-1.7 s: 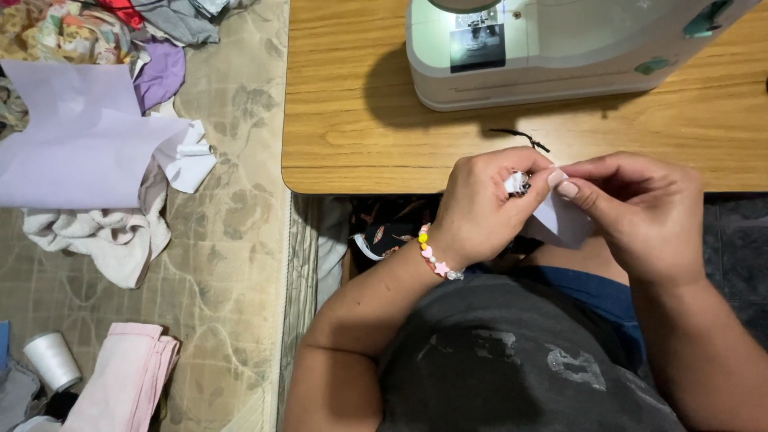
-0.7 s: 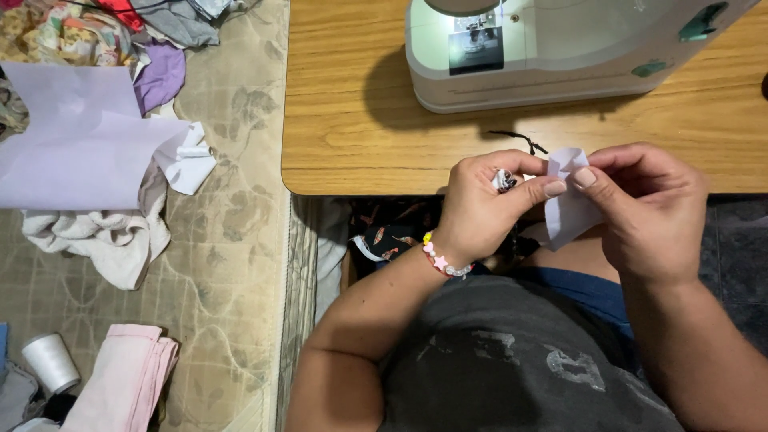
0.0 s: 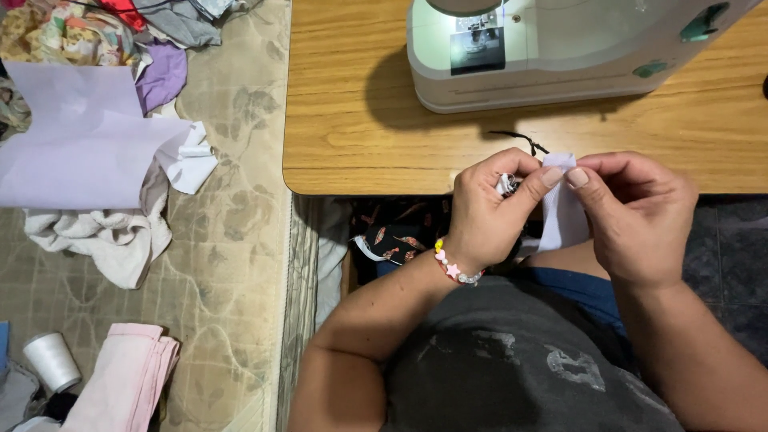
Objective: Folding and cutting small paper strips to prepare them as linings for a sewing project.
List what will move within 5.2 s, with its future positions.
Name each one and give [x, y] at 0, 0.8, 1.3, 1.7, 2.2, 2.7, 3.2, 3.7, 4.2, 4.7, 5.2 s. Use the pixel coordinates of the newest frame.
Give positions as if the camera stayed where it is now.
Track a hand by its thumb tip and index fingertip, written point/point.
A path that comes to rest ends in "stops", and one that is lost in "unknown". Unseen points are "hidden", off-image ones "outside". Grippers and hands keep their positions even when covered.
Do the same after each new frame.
small lavender paper strip: [562, 206] [563, 210] [557, 209] [577, 199] [583, 194] [589, 194] [580, 203] [570, 230] stops
black patterned fabric with white trim: [509, 186] [510, 189] [507, 185] [516, 185] [531, 187] [536, 217] [547, 217] [537, 237] stops
left hand: [557, 170]/[546, 183] [550, 171]/[542, 185] [549, 170]/[541, 185] [543, 194]/[525, 147] [536, 190]/[522, 188] [549, 186]/[540, 196] [549, 201]/[552, 211] [549, 215]/[557, 176] [547, 216]/[558, 188] [551, 214]/[558, 197] [547, 205]/[555, 196]
right hand: [572, 170]/[578, 166] [566, 169]/[578, 171] [556, 175]/[573, 169] [591, 160]/[605, 158] [593, 157]/[609, 151] [595, 160]/[616, 151] [586, 172]/[589, 161] [563, 193]/[560, 181] [567, 195]/[560, 190] [558, 200]/[551, 193] [558, 195]/[553, 186]

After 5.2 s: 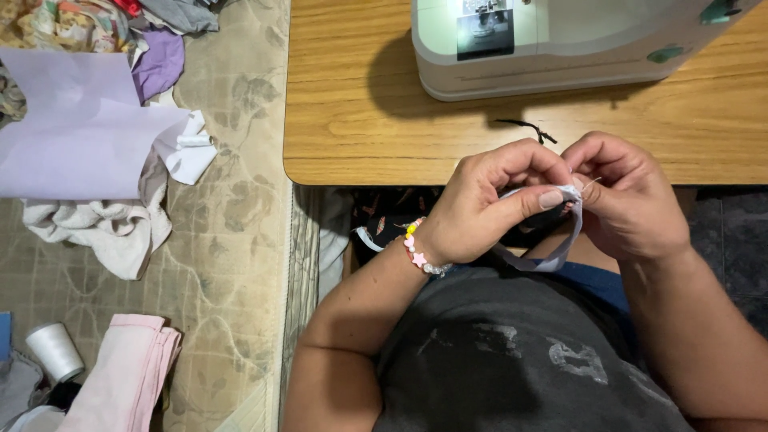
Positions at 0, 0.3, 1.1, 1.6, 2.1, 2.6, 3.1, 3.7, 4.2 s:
small lavender paper strip: [576, 218] [576, 205] [570, 202] [565, 201] [562, 198] [565, 196] [547, 161] [548, 161] [554, 176]
black patterned fabric with white trim: [546, 221] [542, 209] [538, 207] [537, 207] [535, 206] [533, 206] [525, 206] [525, 205] [520, 197]
left hand: [561, 193]/[568, 184] [557, 179]/[561, 175] [556, 172]/[553, 168] [551, 165]/[550, 165] [544, 164]/[512, 143] [540, 161]/[506, 145] [536, 161]/[502, 154] [537, 164]/[501, 153] [527, 148]/[490, 142]
right hand: [570, 183]/[565, 174] [567, 174]/[580, 166] [569, 172]/[580, 161] [561, 165]/[577, 166] [564, 164]/[577, 166] [569, 160]/[580, 161] [542, 172]/[554, 173] [553, 176]/[545, 168] [549, 170]/[564, 160]

